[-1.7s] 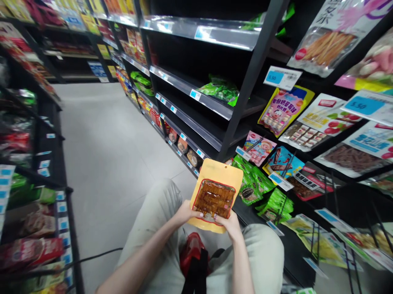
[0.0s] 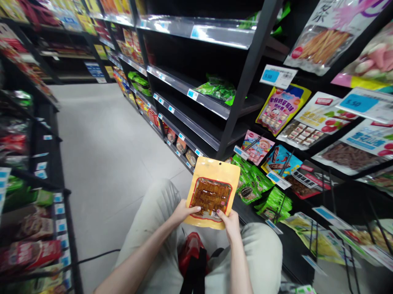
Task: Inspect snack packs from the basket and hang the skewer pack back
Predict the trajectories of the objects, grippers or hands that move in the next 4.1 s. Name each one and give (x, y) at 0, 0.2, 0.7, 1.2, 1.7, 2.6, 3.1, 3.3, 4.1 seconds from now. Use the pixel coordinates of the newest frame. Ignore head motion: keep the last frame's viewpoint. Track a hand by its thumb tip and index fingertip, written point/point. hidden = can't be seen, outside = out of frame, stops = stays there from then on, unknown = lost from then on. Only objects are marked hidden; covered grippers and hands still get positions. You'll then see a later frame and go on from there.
yellow spicy skewer snack pack: (212, 194) (211, 193) (211, 193) (210, 193) (210, 196) (210, 197) (208, 198) (209, 192) (205, 201)
left hand: (201, 209)/(202, 205) (201, 208)/(202, 205) (199, 203)/(200, 203) (198, 201)/(199, 203) (197, 200)/(198, 204) (197, 211)/(201, 205) (198, 203)/(200, 196) (205, 214)/(199, 193) (198, 204)/(199, 196)
right hand: (218, 211)/(217, 209) (217, 210)/(217, 209) (217, 209)/(218, 207) (217, 208)/(216, 209) (220, 208)/(218, 207) (219, 214)/(219, 209) (216, 209)/(216, 209) (211, 209)/(209, 207) (220, 213)/(219, 210)

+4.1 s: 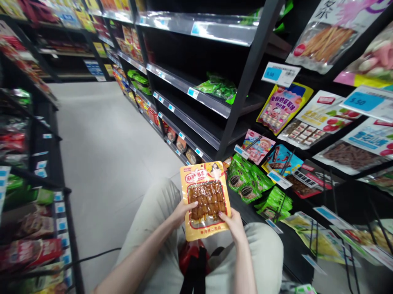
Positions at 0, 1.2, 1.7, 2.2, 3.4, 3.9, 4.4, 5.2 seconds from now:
yellow spicy skewer snack pack: (206, 200) (204, 197) (208, 191) stops
right hand: (220, 213)/(220, 209) (215, 215)/(214, 219) (211, 213)/(213, 211) unknown

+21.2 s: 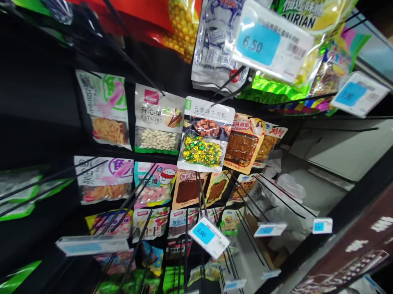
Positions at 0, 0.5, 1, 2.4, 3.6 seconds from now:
yellow spicy skewer snack pack: hidden hidden outside (193, 291) outside

